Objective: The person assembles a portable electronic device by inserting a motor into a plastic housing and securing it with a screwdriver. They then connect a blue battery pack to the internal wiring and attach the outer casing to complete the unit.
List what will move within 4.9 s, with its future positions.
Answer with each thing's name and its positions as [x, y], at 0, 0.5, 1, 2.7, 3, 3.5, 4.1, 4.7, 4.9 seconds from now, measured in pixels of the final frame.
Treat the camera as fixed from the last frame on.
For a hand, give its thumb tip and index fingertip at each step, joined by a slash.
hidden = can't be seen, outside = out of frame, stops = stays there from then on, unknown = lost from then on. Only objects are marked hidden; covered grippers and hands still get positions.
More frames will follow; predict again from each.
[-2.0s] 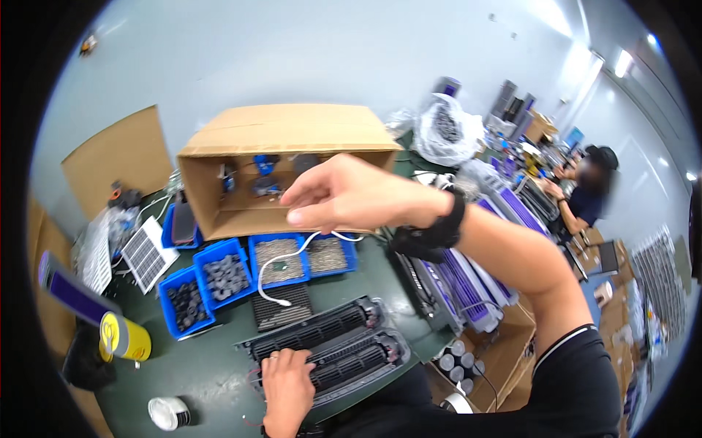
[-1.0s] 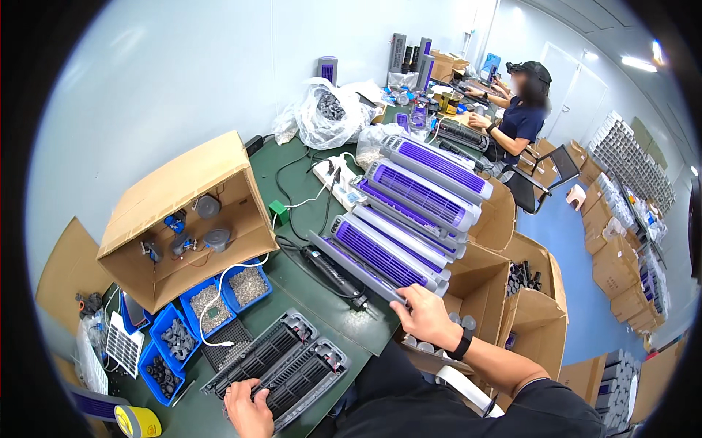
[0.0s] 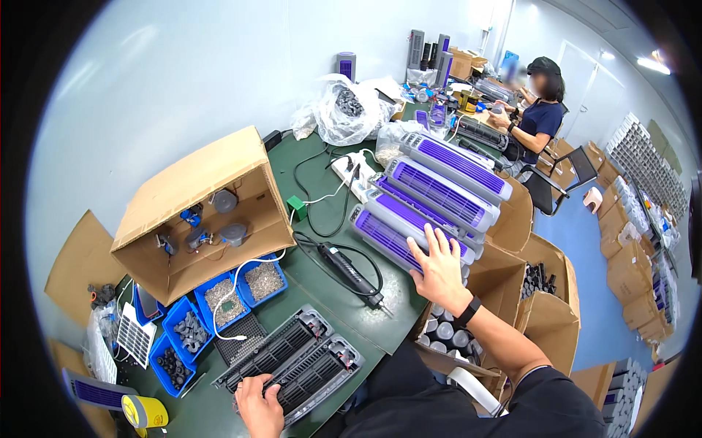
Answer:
gray fan housing with black rotor: [274, 347] [274, 347] [283, 342] [287, 348] [288, 348] stops
purple and gray grille cover: [393, 240] [384, 248] [391, 256] stops
small gray curved plastic clip: hidden hidden hidden hidden hidden hidden [213, 395] [223, 409] [231, 414]
small gray curved plastic clip: hidden hidden hidden hidden hidden hidden [222, 400] [246, 416] [246, 416]
left hand: [274, 386]/[270, 378] [277, 387]/[273, 380] [287, 377]/[283, 366] [201, 327]/[197, 318] [197, 329]/[195, 318] [196, 334]/[191, 320] [215, 399]/[206, 386] [225, 414]/[220, 403] [229, 415]/[224, 404]
right hand: [414, 274]/[411, 240] [399, 286]/[397, 256] [355, 349]/[335, 303] [362, 341]/[334, 302] [364, 341]/[334, 305] [363, 341]/[333, 306] [368, 337]/[340, 302] stops

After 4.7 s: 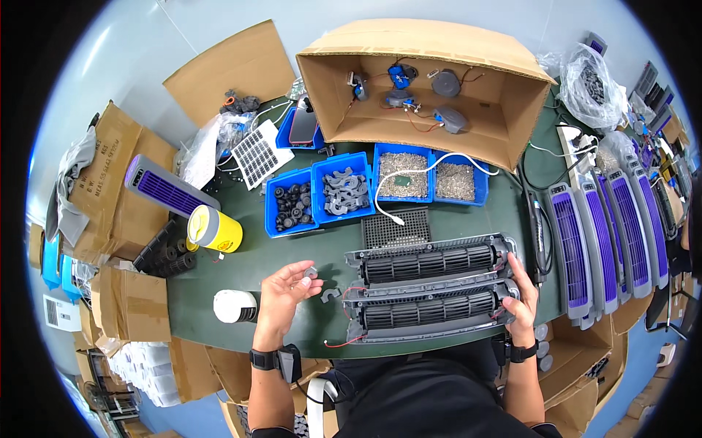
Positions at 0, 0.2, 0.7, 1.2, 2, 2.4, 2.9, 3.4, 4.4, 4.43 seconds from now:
small gray curved plastic clip: [310, 274] [316, 283] [348, 276] [365, 269] [356, 269] stops
small gray curved plastic clip: [330, 295] [330, 295] hidden hidden hidden [330, 295] [329, 313] [357, 320] hidden hidden
left hand: [310, 280]/[312, 266] [315, 283]/[318, 271] [338, 280]/[341, 270] [358, 275]/[354, 268] [357, 268]/[358, 261] [325, 304]/[328, 287] [323, 313]/[327, 302] [349, 325]/[349, 313] [375, 325]/[382, 309] [392, 326]/[401, 310]
right hand: [507, 304]/[510, 254] [508, 306]/[506, 257] [507, 306]/[505, 257] [506, 306]/[505, 257] [510, 302]/[507, 262] [511, 304]/[507, 264] [510, 302]/[508, 262] [510, 303]/[507, 262] [503, 300]/[499, 264] [504, 300]/[500, 264]

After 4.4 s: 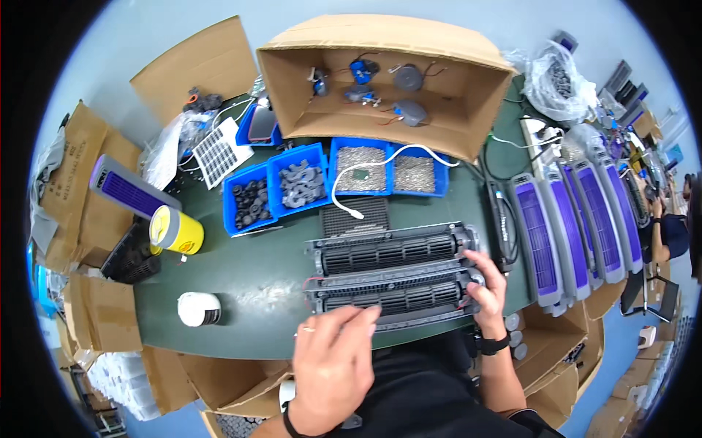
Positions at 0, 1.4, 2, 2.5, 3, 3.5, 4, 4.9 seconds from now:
gray fan housing with black rotor: [391, 251] [399, 251] [402, 253] [401, 254] [401, 252] [348, 256] [357, 272] [383, 262]
gray fan housing with black rotor: [395, 300] [405, 301] [416, 299] [415, 300] [417, 299] [410, 305] [415, 310] [417, 312]
black electric screwdriver: [501, 223] [525, 167] [417, 175] [414, 178] [411, 178] [381, 188] [352, 198] [351, 217]
left hand: [356, 321]/[364, 304] [399, 292]/[412, 272] [410, 301]/[421, 278] [413, 298]/[419, 281] [410, 299]/[422, 275] [416, 290]/[429, 263] [425, 287]/[430, 268] [418, 294]/[424, 281]
right hand: [471, 291]/[465, 255] [481, 177]/[494, 134] [376, 191]/[389, 176] [371, 195]/[385, 183] [366, 195]/[383, 181] [326, 232]/[338, 203] [309, 241]/[319, 216] [312, 266]/[314, 240]

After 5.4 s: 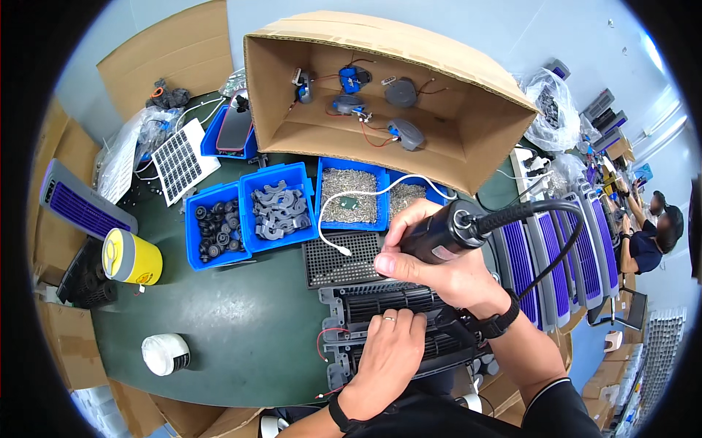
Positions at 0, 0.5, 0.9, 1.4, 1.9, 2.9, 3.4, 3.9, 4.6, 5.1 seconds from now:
gray fan housing with black rotor: [397, 303] [396, 302] [396, 303] [354, 300] [335, 301] [399, 303] [392, 304] stops
gray fan housing with black rotor: [423, 350] [423, 349] [422, 351] [419, 359] [413, 367] [413, 357] [409, 361] [403, 358] [396, 358] [386, 358]
black electric screwdriver: [439, 235] [436, 232] [433, 236] [436, 294] [397, 321] [455, 239] [442, 236] [457, 245] [456, 351] [432, 347]
small gray curved plastic clip: hidden hidden hidden hidden hidden hidden [338, 371] [339, 365] [357, 352] [357, 352]
left hand: [409, 339]/[419, 317] [402, 342]/[420, 315] [404, 341]/[420, 314] [418, 326]/[422, 314] [412, 335]/[416, 324] [397, 350]/[406, 323] [313, 374]/[293, 355] [337, 375]/[319, 343] [364, 359]/[343, 337] [365, 359]/[344, 337]
right hand: [375, 268]/[391, 245] [377, 256]/[393, 238] [373, 264]/[390, 244] [358, 343]/[371, 308] [326, 363]/[336, 334] [396, 262]/[410, 243] [386, 261]/[400, 245] [394, 269]/[411, 249] [385, 396]/[402, 361] [372, 385]/[388, 352]

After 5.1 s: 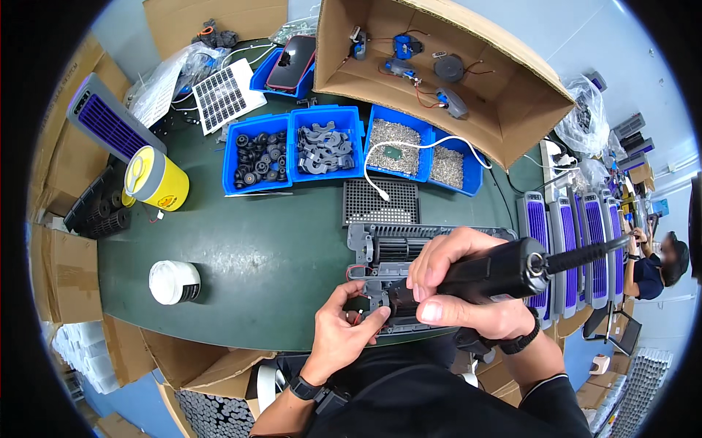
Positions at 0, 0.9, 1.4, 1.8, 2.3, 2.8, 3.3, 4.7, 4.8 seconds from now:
gray fan housing with black rotor: [411, 307] [429, 303] [432, 301] [430, 302] [435, 298] [416, 299] [399, 293] [422, 318] [423, 319]
black electric screwdriver: [477, 278] [517, 240] [471, 179] [466, 182] [542, 232] [488, 298] [461, 314] [544, 228] [544, 228]
left hand: [385, 309]/[366, 285] [383, 311]/[363, 288] [378, 316]/[360, 291] [378, 315]/[360, 290] [379, 296]/[364, 282] [381, 293]/[369, 280] [382, 294]/[366, 280] [344, 321]/[321, 291] [347, 323]/[322, 290]
right hand: [414, 315]/[433, 281] [446, 274]/[465, 235] [427, 177]/[443, 166] [420, 184]/[437, 175] [504, 244]/[518, 216] [433, 339]/[457, 301] [395, 352]/[415, 329] [471, 250]/[470, 214] [466, 248]/[462, 218]

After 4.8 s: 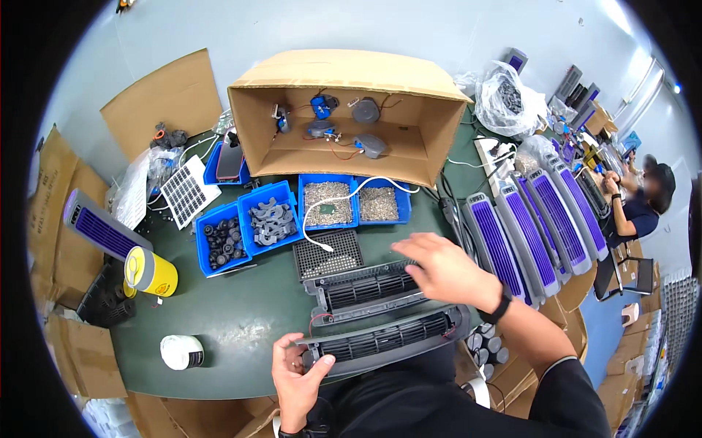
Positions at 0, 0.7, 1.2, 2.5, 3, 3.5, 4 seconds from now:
gray fan housing with black rotor: [375, 289] [390, 227] [390, 254] [408, 256] [397, 262] [425, 266] [464, 267]
gray fan housing with black rotor: [384, 341] [337, 330] [327, 285] [317, 284] [310, 292] [339, 288] [365, 301]
left hand: [327, 359]/[299, 337] [309, 338]/[277, 280] [332, 297]/[316, 222] [329, 334]/[334, 327] [314, 373]/[285, 363] [365, 318]/[347, 294] [285, 273]/[286, 221]
right hand: [413, 269]/[401, 245] [435, 246]/[433, 233] [404, 287]/[410, 270] [391, 312]/[378, 306] [417, 358]/[406, 330] [398, 309]/[400, 265] [429, 218]/[417, 169]

